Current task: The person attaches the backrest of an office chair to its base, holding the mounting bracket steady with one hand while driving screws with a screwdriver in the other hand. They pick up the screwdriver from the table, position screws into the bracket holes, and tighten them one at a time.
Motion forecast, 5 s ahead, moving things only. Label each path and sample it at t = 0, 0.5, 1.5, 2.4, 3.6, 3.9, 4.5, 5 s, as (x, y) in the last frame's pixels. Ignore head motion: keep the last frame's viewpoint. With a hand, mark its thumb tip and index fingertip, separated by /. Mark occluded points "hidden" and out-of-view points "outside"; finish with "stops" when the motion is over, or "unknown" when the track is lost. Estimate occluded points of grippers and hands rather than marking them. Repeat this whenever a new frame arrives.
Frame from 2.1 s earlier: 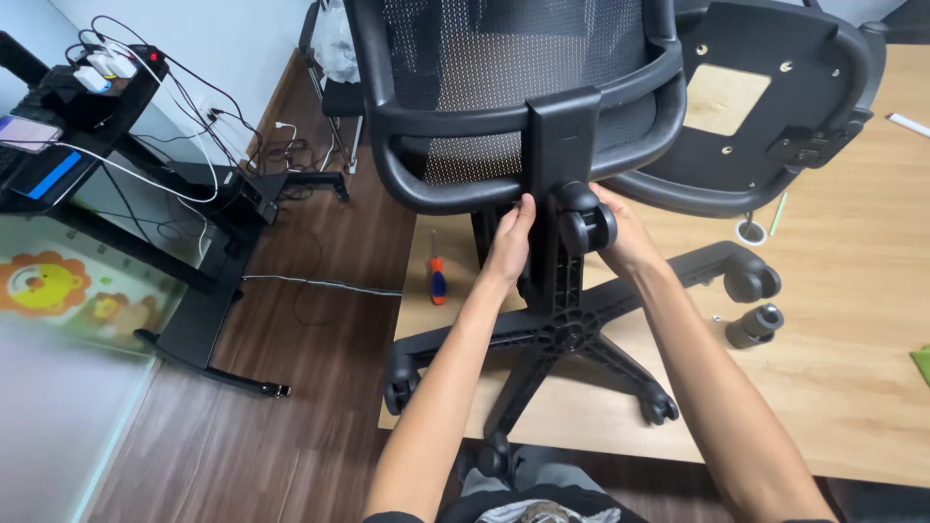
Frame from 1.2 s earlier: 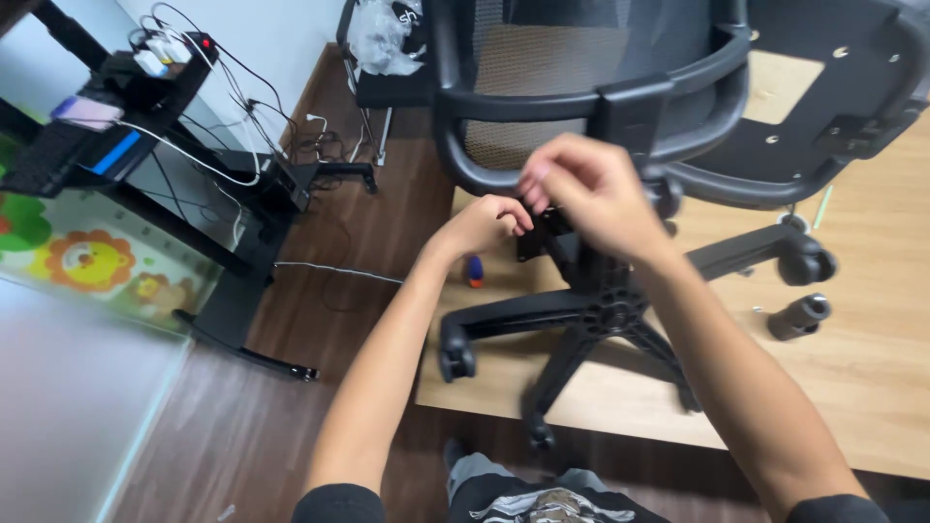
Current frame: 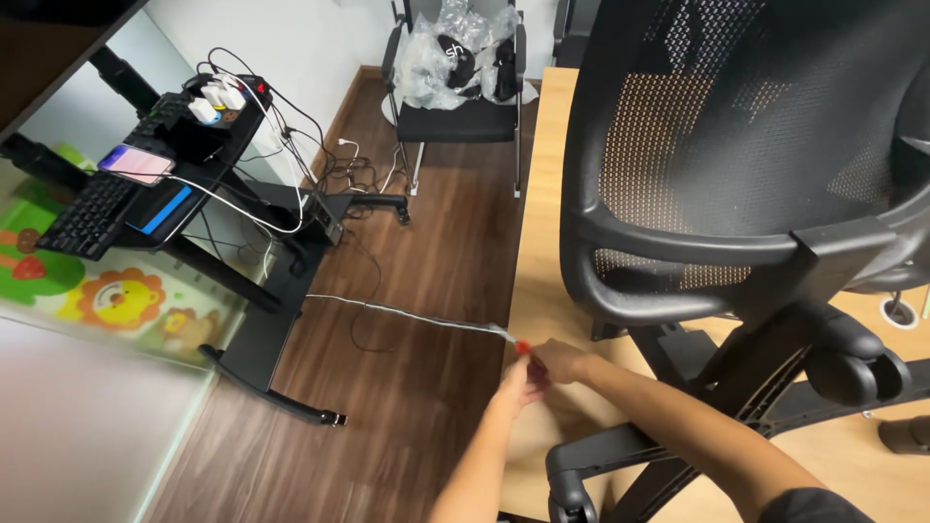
orange and blue screwdriver: (522, 349) (514, 336) outside outside outside outside outside outside
black plastic bracket cover: (828, 264) (828, 264) (828, 264) (811, 251) (843, 262) outside outside outside
left hand: (528, 354)/(541, 366) (526, 314)/(526, 318) (813, 296)/(756, 258) (760, 182)/(722, 222) (780, 192)/(768, 205) (795, 222)/(773, 227) (862, 322)/(807, 339) outside
right hand: (542, 376)/(534, 364) (534, 356)/(531, 319) (900, 318)/(885, 308) (875, 214)/(832, 224) (921, 232)/(892, 251) outside outside outside

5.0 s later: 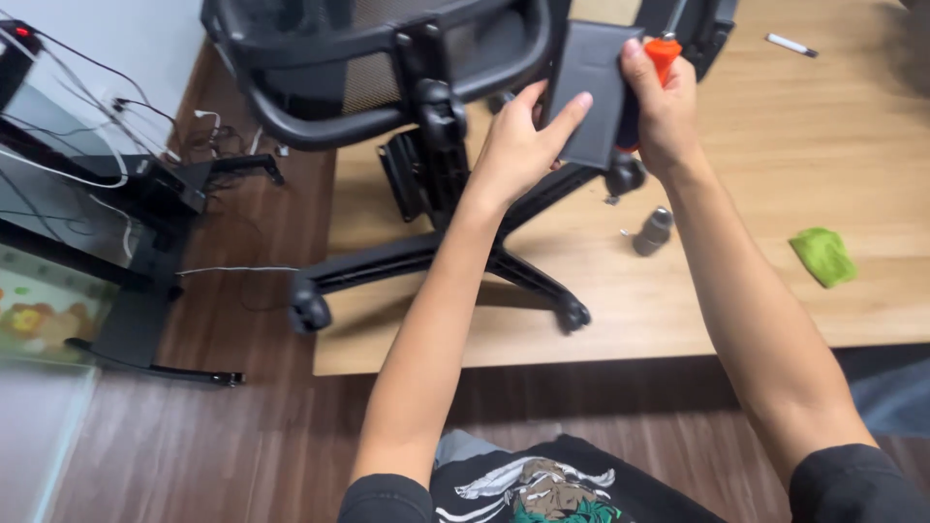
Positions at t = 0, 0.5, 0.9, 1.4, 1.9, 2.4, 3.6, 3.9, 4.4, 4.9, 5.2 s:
orange and blue screwdriver: (661, 57) (746, 210) (679, 280) (707, 295) (674, 319) (729, 224) (462, 47) (446, 26) (422, 11) outside outside
black plastic bracket cover: (590, 94) (694, 231) (646, 299) (656, 292) (651, 301) stops
small metal screw: (403, 39) (403, 39) (403, 39) (403, 39) (403, 39) (403, 39) (403, 39) (403, 39) (403, 39) outside outside
left hand: (582, 94)/(551, 78) (702, 240)/(668, 230) (646, 309)/(623, 296) (632, 305)/(644, 290) (635, 316)/(646, 302) (702, 220)/(711, 216) (361, 41)/(388, 32) (378, 15)/(401, 9) (373, 3)/outside outside outside
right hand: (633, 47)/(609, 62) (723, 199)/(715, 215) (660, 279)/(670, 284) (688, 304)/(675, 298) (662, 326)/(672, 318) (709, 220)/(708, 234) (432, 51)/(451, 55) (440, 45)/(445, 28) (435, 36)/(437, 1) (417, 16)/outside outside

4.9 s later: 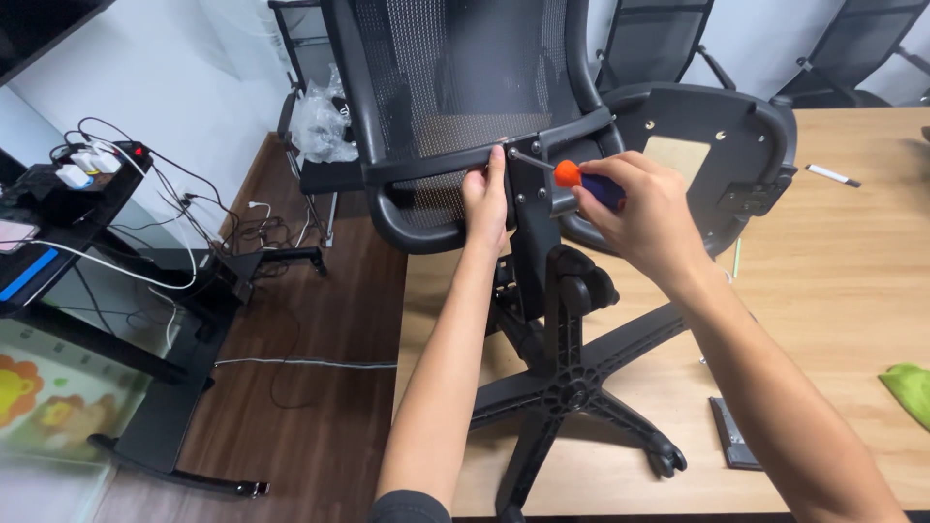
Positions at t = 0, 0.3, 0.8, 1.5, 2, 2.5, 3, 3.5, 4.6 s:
orange and blue screwdriver: (568, 174) (553, 160) (536, 147) (518, 143) (510, 137) (528, 127) (529, 130) (531, 126) (540, 127)
small metal screw: (513, 153) (509, 151) (506, 147) (504, 144) (503, 141) stops
left hand: (495, 148)/(512, 147) (492, 145)/(510, 146) (498, 149)/(505, 138) (503, 151)/(504, 136) (498, 144)/(504, 137) (499, 145)/(500, 131) (502, 149)/(504, 140) stops
right hand: (577, 191)/(583, 166) (561, 157)/(572, 145) (548, 165)/(563, 152) (540, 164)/(532, 137) (508, 154)/(506, 126) (542, 132)/(540, 95) (551, 137)/(544, 100) (521, 147)/(524, 102) (558, 121)/(572, 96)

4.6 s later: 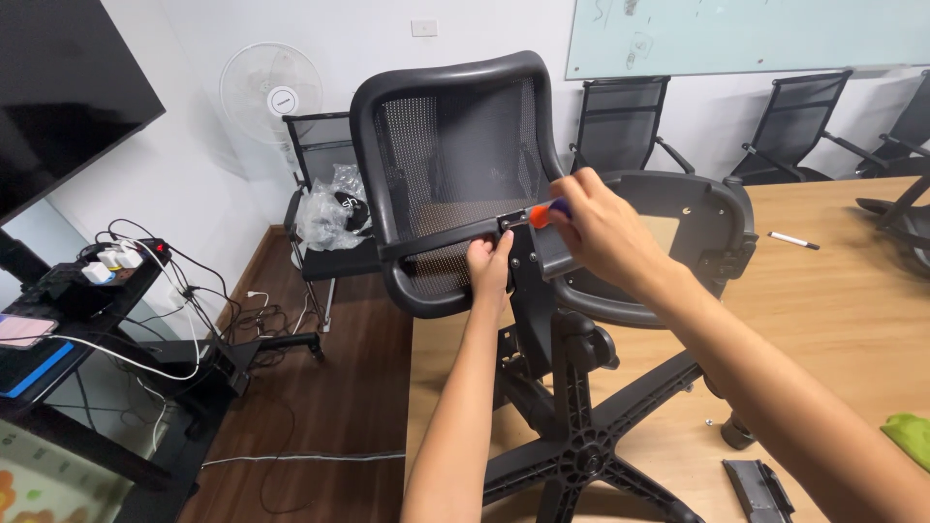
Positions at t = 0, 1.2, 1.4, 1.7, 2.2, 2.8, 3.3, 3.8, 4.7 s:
right hand: (553, 211)/(563, 192) (541, 206)/(559, 183) (554, 231)/(542, 207) (551, 213)/(563, 191) (551, 217)/(548, 194) (550, 220)/(546, 197) (546, 224)/(536, 199) (543, 227)/(538, 199) (551, 231)/(544, 199)

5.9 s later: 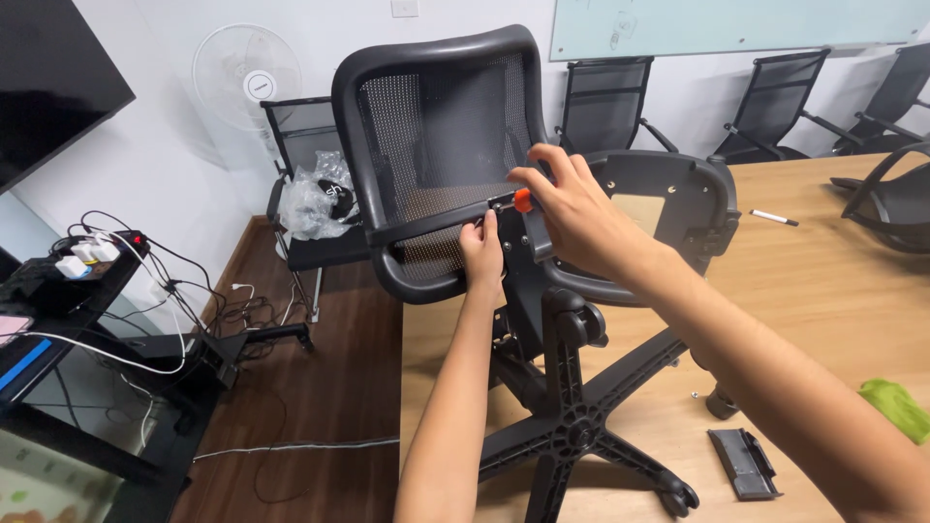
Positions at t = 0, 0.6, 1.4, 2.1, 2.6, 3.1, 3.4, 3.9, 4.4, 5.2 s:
right hand: (545, 213)/(517, 171) (555, 219)/(521, 193) (528, 191)/(538, 154) (538, 184)/(531, 158) (526, 186)/(547, 165) (544, 194)/(542, 168) (543, 212)/(536, 180) (559, 209)/(538, 180) (546, 212)/(539, 188) (530, 206)/(550, 177)

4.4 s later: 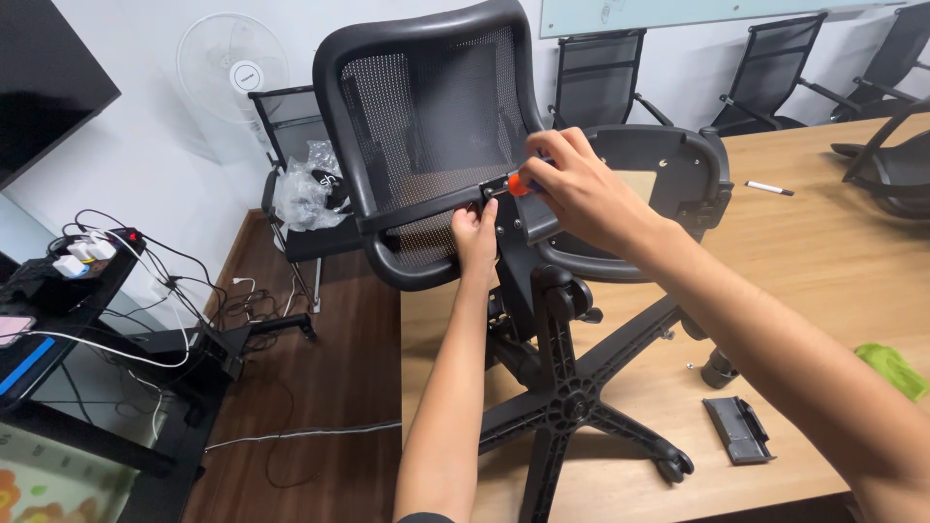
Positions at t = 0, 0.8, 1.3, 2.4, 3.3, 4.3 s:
orange and blue screwdriver: (517, 185) (514, 186) (514, 180) (536, 174) (499, 179) (570, 191)
left hand: (492, 199)/(488, 197) (489, 197)/(490, 196) (489, 195)/(489, 198) (487, 191)/(491, 199) (497, 200)/(495, 198) (511, 213)/(510, 212)
right hand: (535, 198)/(526, 174) (518, 193)/(538, 162) (529, 194)/(516, 162) (565, 189)/(550, 168) (490, 196)/(502, 183) (554, 210)/(554, 199)

